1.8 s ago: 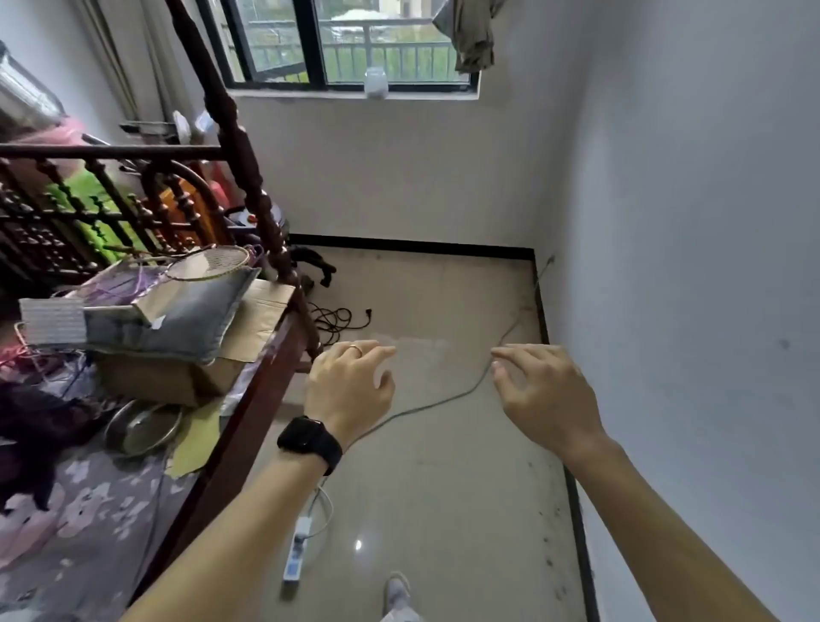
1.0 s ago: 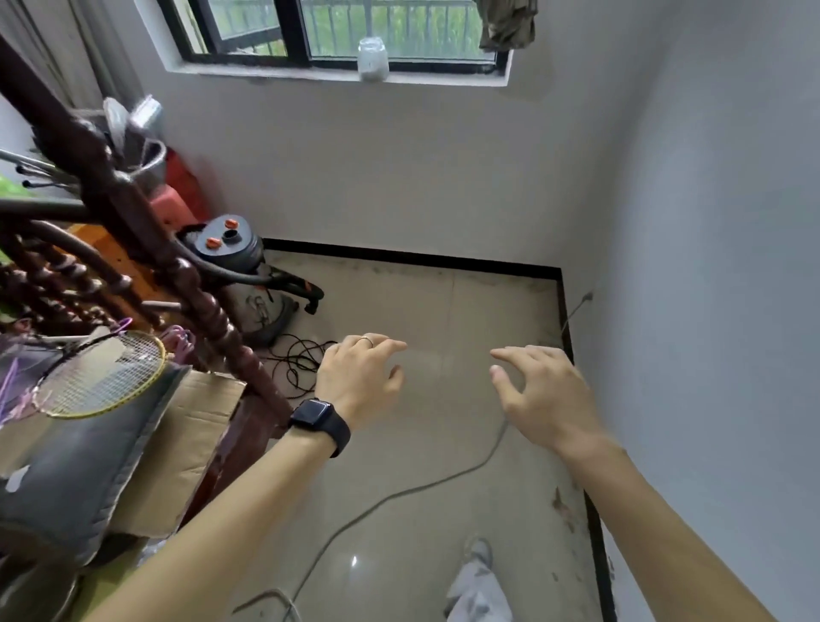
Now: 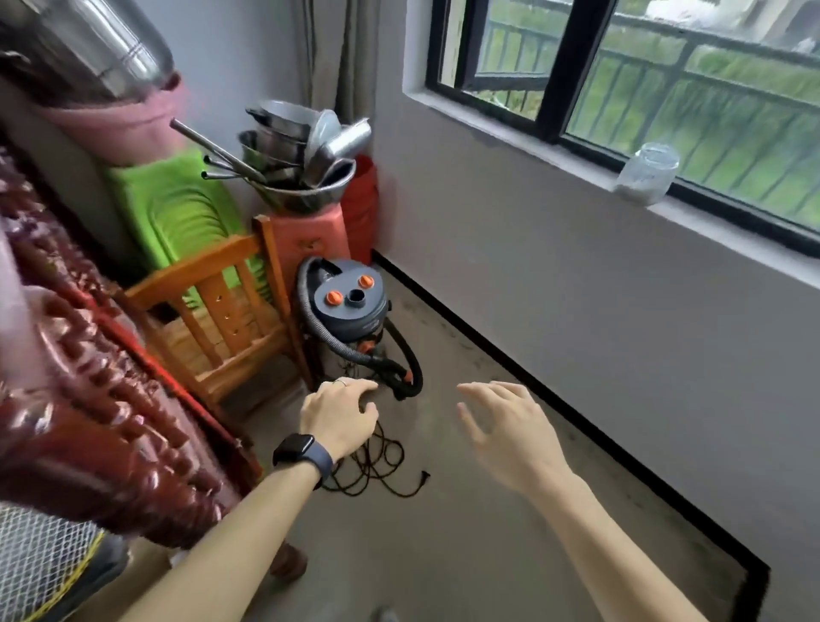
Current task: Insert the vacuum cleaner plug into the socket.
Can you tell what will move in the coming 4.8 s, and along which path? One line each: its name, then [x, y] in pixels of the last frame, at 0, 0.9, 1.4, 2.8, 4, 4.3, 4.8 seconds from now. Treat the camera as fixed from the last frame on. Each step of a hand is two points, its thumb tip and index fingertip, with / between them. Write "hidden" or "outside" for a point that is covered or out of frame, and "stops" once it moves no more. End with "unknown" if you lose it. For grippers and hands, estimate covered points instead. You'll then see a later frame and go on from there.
grey canister vacuum cleaner with orange knobs: [350, 318] [350, 318] [350, 318] [350, 318] [388, 378] [400, 426] [410, 516]
black power cord with plug: [372, 462] [372, 462] [372, 462] [317, 307] [340, 393] [350, 463] [359, 580]
black ribbed vacuum hose with brush nozzle: [343, 349] [343, 349] [343, 349] [343, 349] [325, 383] [336, 444] [345, 555]
left hand: [373, 402]/[377, 383] [351, 389]/[343, 385] [371, 445]/[344, 442] [330, 294]/[313, 301] [362, 379]/[346, 388] [375, 446]/[358, 455] [387, 571]/[364, 576]
right hand: [463, 405]/[456, 388] [395, 353]/[399, 357] [388, 441]/[386, 431] [346, 272]/[353, 264] [366, 348]/[377, 336] [379, 402]/[391, 386] [399, 505]/[403, 488]

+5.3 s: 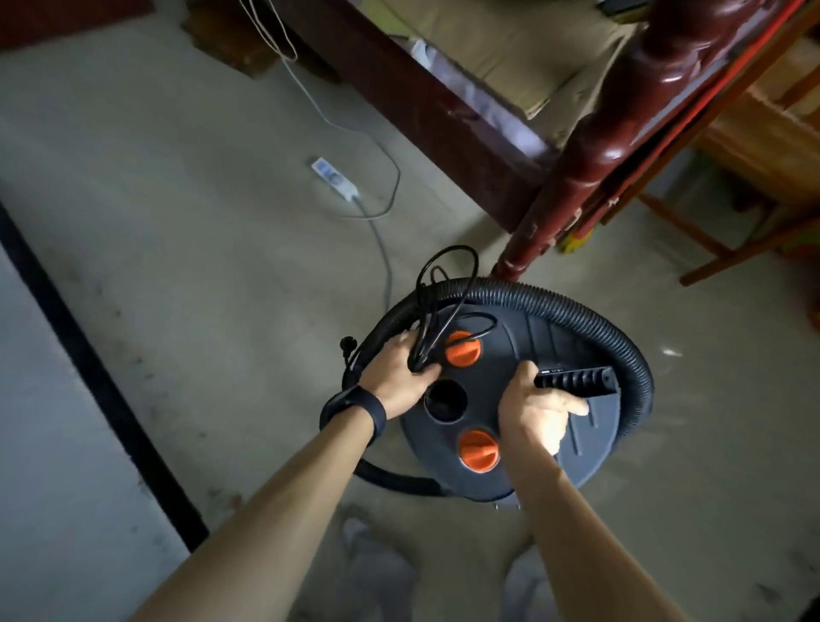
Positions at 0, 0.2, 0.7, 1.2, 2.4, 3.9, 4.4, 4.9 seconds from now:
grey canister vacuum cleaner with orange knobs: [510, 395] [506, 397] [495, 399] [495, 418] stops
black power cord with plug: [433, 314] [376, 290] [179, 204] outside outside outside outside outside
black ribbed vacuum hose with brush nozzle: [429, 298] [426, 294] [371, 323] [445, 288] stops
left hand: [439, 361]/[435, 333] [367, 314]/[371, 315] [184, 160]/[184, 177] outside outside outside outside outside
right hand: [536, 376]/[577, 406] [523, 378]/[546, 393] [477, 322]/[508, 352] outside/[12, 153] outside [295, 39]/[285, 42] outside/[305, 5] outside

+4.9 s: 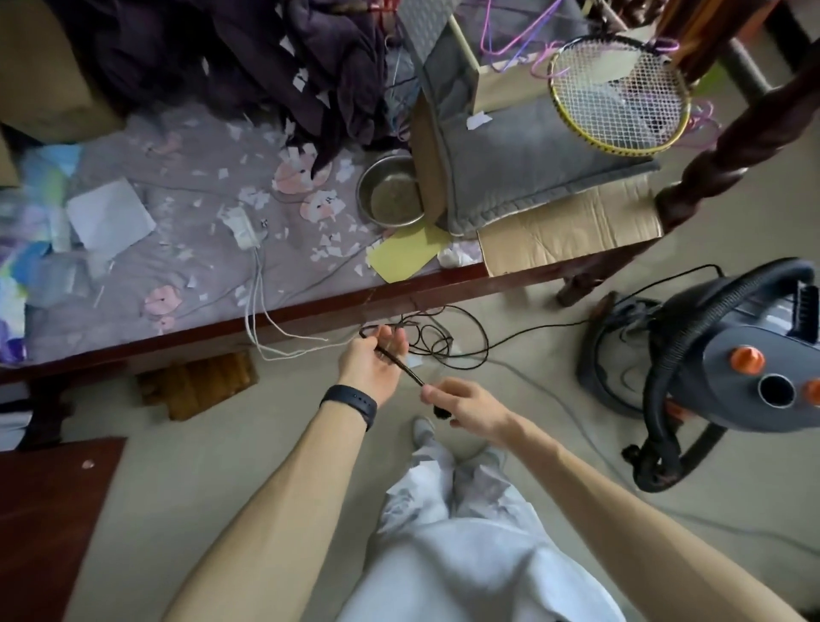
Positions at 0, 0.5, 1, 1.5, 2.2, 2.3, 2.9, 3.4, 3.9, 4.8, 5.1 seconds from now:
black power cord with plug: [423, 344] [439, 344] [382, 304] [401, 336] [406, 342] [403, 337] [379, 330] [384, 330] [388, 328] stops
left hand: [382, 345]/[386, 331] [423, 405]/[432, 388] [369, 368]/[368, 361] [360, 367]/[355, 365] [389, 360]/[389, 357] [385, 357]/[382, 356] [364, 362]/[367, 358] [371, 369]/[373, 363] [373, 367]/[369, 371] [379, 365]/[373, 373] [383, 367]/[375, 364]
right hand: [424, 386]/[423, 400] [443, 388]/[452, 384] [416, 379]/[415, 386] [401, 391]/[407, 394] [433, 350]/[437, 348] [433, 339]/[438, 339] [394, 363]/[407, 349] stops

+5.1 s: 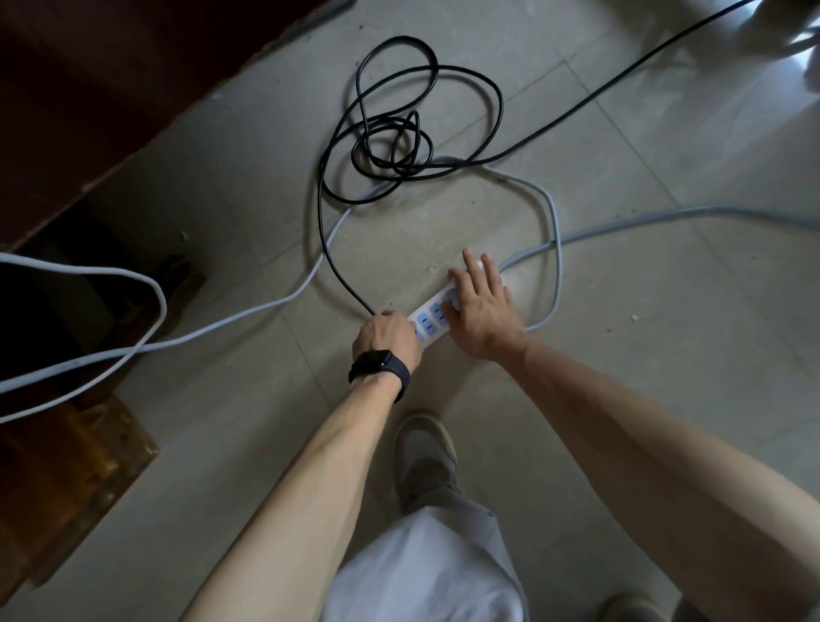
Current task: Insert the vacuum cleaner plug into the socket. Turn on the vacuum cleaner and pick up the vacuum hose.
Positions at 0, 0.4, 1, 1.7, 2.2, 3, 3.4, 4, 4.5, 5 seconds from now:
left hand: [409, 326]/[389, 327] [405, 333]/[402, 320] [379, 328]/[383, 314] [726, 187]/[710, 162] unknown
right hand: [445, 300]/[456, 267] [445, 299]/[456, 266] [445, 295]/[449, 250] outside unknown

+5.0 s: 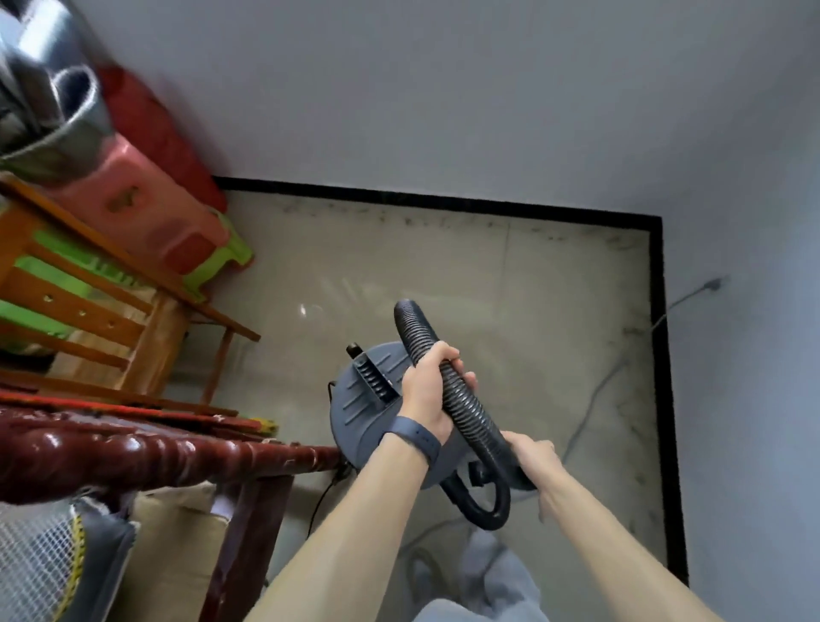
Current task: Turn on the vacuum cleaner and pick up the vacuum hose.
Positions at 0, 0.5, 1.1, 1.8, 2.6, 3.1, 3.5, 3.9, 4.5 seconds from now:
black ribbed vacuum hose with brush nozzle: [461, 404] [491, 455] outside outside outside [570, 366] [470, 342] [467, 377] [467, 371]
left hand: [462, 358]/[452, 363] [394, 342]/[381, 353] [729, 160]/[675, 200] unknown
right hand: [491, 434]/[512, 451] [650, 446]/[647, 458] outside outside [792, 281]/outside [541, 380]/[561, 380] [445, 353]/[467, 351] [444, 384]/[462, 379] [441, 377]/[456, 373]

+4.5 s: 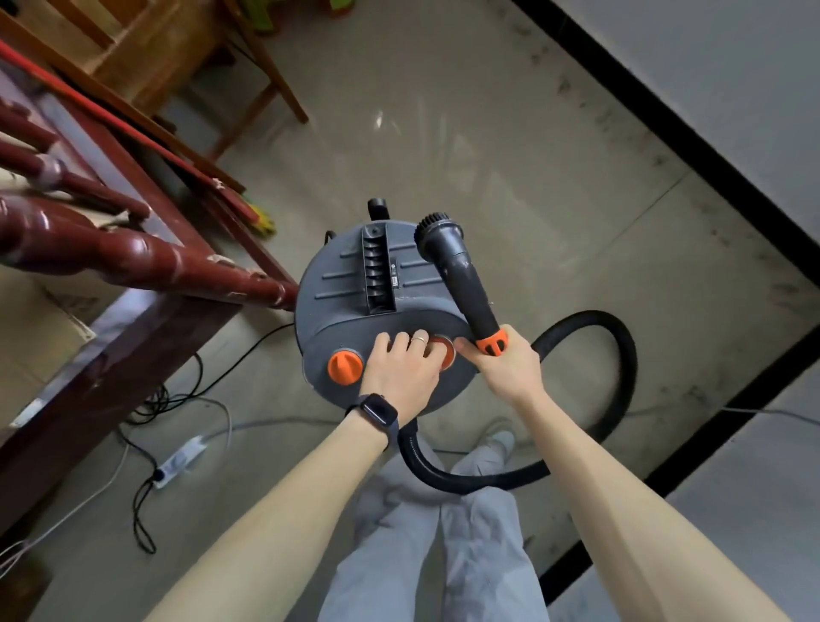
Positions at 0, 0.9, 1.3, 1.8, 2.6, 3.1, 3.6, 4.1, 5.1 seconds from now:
black ribbed vacuum hose with brush nozzle: [495, 345] [488, 334] [469, 322] [461, 314] [765, 4] hidden hidden hidden outside
left hand: [420, 365]/[424, 354] [348, 366]/[322, 372] [332, 362]/[311, 366] [315, 351]/[302, 342] [431, 234]/[414, 209] unknown
right hand: [457, 338]/[480, 345] [452, 330]/[477, 322] [436, 317]/[460, 325] [426, 310]/[452, 318] outside/[726, 2] unknown

